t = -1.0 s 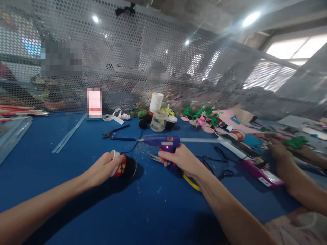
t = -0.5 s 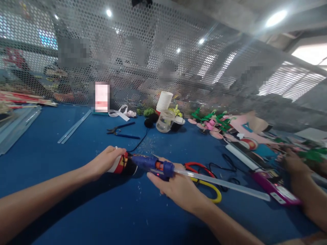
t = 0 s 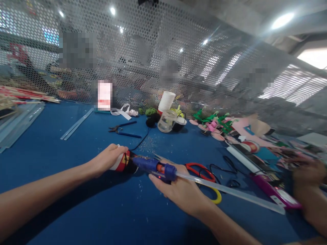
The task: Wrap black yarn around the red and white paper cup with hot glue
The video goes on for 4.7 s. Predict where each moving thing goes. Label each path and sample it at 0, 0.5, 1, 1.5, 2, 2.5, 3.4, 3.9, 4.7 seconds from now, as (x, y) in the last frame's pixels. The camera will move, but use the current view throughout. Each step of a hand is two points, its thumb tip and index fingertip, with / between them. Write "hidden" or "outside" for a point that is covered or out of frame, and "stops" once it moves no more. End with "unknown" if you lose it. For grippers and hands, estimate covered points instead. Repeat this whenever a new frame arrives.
blue hot glue gun: (156, 168) (154, 175) (151, 179) (153, 175) (158, 166) (159, 167) (152, 180) (153, 181) (155, 174)
right hand: (152, 174)/(153, 176) (153, 178)/(159, 186) (154, 183)/(159, 191) (155, 180)/(161, 189) (155, 172)/(154, 175) (155, 172)/(155, 177) (155, 185)/(160, 191) (156, 187)/(159, 192) (156, 177)/(161, 187)

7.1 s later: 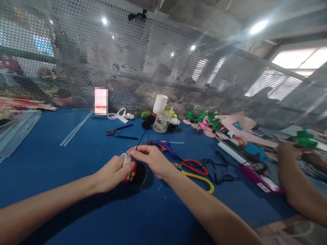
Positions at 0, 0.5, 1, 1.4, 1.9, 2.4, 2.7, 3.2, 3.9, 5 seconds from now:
red and white paper cup: (134, 171) (129, 167) (136, 175) (138, 174) (138, 174) (138, 174) (137, 173) (130, 159) (126, 160) (130, 166)
black yarn strand: (139, 144) (147, 149) (145, 147) (145, 147) (143, 147) (142, 147) (141, 147) (146, 141) (146, 141) (141, 145)
left hand: (137, 162)/(128, 175) (133, 155)/(134, 160) (138, 166)/(132, 175) (139, 168)/(132, 179) (139, 170)/(136, 182) (139, 170)/(133, 184) (138, 171)/(132, 184) (130, 152)/(130, 160) (130, 144)/(128, 153) (134, 155)/(127, 165)
right hand: (132, 152)/(129, 155) (146, 142)/(146, 149) (143, 143)/(144, 151) (141, 145)/(142, 153) (137, 150)/(140, 159) (136, 153)/(141, 160) (135, 153)/(143, 161) (142, 144)/(135, 153) (128, 174)/(130, 151) (151, 140)/(143, 142)

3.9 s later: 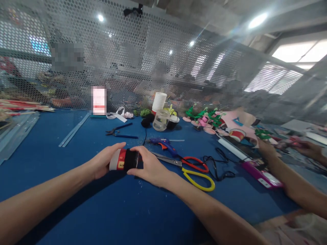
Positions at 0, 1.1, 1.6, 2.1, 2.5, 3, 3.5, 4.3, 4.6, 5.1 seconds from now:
red and white paper cup: (126, 160) (129, 166) (127, 162) (127, 161) (126, 159) (125, 158) stops
blue hot glue gun: (163, 144) (163, 144) (161, 142) (161, 140) (161, 140) (153, 153) (151, 158) stops
left hand: (129, 143)/(127, 153) (133, 155)/(126, 165) (130, 152)/(127, 163) (130, 152)/(126, 162) (129, 150)/(122, 161) stops
right hand: (128, 173)/(130, 151) (150, 139)/(142, 141) (166, 145)/(166, 146) (166, 146)/(166, 141) (158, 150)/(157, 151) (154, 162)/(157, 167) (154, 165)/(154, 167) (155, 165)/(157, 170) (155, 166)/(156, 170) (154, 167)/(154, 169)

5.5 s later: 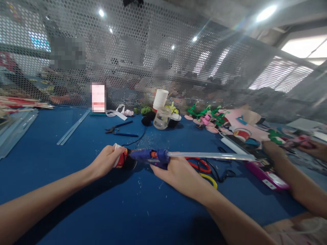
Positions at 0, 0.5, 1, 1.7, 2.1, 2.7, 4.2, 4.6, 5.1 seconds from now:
red and white paper cup: (123, 157) (125, 159) (126, 160) (127, 160) (123, 157) (123, 157) (129, 160) (128, 162) (130, 165)
blue hot glue gun: (151, 156) (153, 154) (155, 152) (153, 150) (152, 157) (150, 160) (164, 143) stops
left hand: (127, 148)/(121, 159) (128, 150)/(118, 161) (127, 151)/(116, 164) (128, 153)/(117, 166) (127, 147)/(118, 160) (127, 147)/(121, 160) (127, 153)/(117, 166) (128, 153)/(120, 166) (131, 157)/(123, 168)
right hand: (155, 165)/(156, 168) (157, 163)/(161, 169) (157, 161)/(163, 169) (156, 160)/(161, 166) (157, 166)/(158, 170) (156, 167)/(157, 170) (139, 140)/(135, 151) (134, 140)/(134, 145) (138, 139)/(138, 146)

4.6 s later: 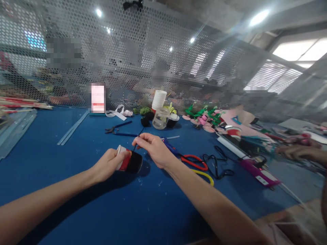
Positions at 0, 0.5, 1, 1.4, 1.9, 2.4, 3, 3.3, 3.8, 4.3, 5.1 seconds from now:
red and white paper cup: (129, 161) (131, 164) (133, 165) (132, 165) (131, 167) (131, 168) (123, 157) (125, 157) (131, 162) (129, 169) (124, 159)
blue hot glue gun: (167, 144) (167, 144) (167, 144) (167, 144) (167, 144) (167, 144) (167, 144) (167, 144) (167, 144) (167, 144) (160, 140)
left hand: (129, 152)/(121, 164) (132, 155)/(124, 167) (131, 160)/(121, 174) (130, 163)/(119, 177) (129, 161)/(118, 176) (128, 162)/(116, 177) (122, 146)/(123, 151) (126, 142)/(126, 151) (131, 149)/(126, 166) (138, 161)/(130, 169) (128, 147)/(120, 161)
right hand: (135, 139)/(135, 144) (138, 138)/(139, 145) (135, 142)/(137, 149) (133, 146)/(136, 152) (132, 150)/(136, 155) (131, 152)/(135, 157) (129, 162)/(130, 147) (131, 169)/(132, 147) (131, 177)/(135, 152) (127, 193)/(127, 154) (165, 147)/(165, 144)

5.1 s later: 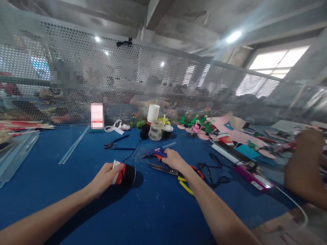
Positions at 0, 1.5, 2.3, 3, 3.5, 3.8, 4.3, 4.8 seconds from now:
red and white paper cup: (124, 174) (119, 169) (120, 169) (121, 170) (124, 172) stops
blue hot glue gun: (158, 152) (142, 171) (142, 175) (145, 169) (147, 165) stops
left hand: (126, 163)/(120, 176) (122, 160)/(121, 170) (122, 160)/(119, 170) (124, 161)/(117, 175) (125, 163)/(116, 178) stops
right hand: (163, 159)/(163, 156) (145, 176)/(146, 178) (147, 179)/(147, 181) (148, 176)/(147, 178) (149, 172)/(154, 180) (150, 173)/(156, 181) (149, 171)/(156, 178) (149, 173)/(157, 182)

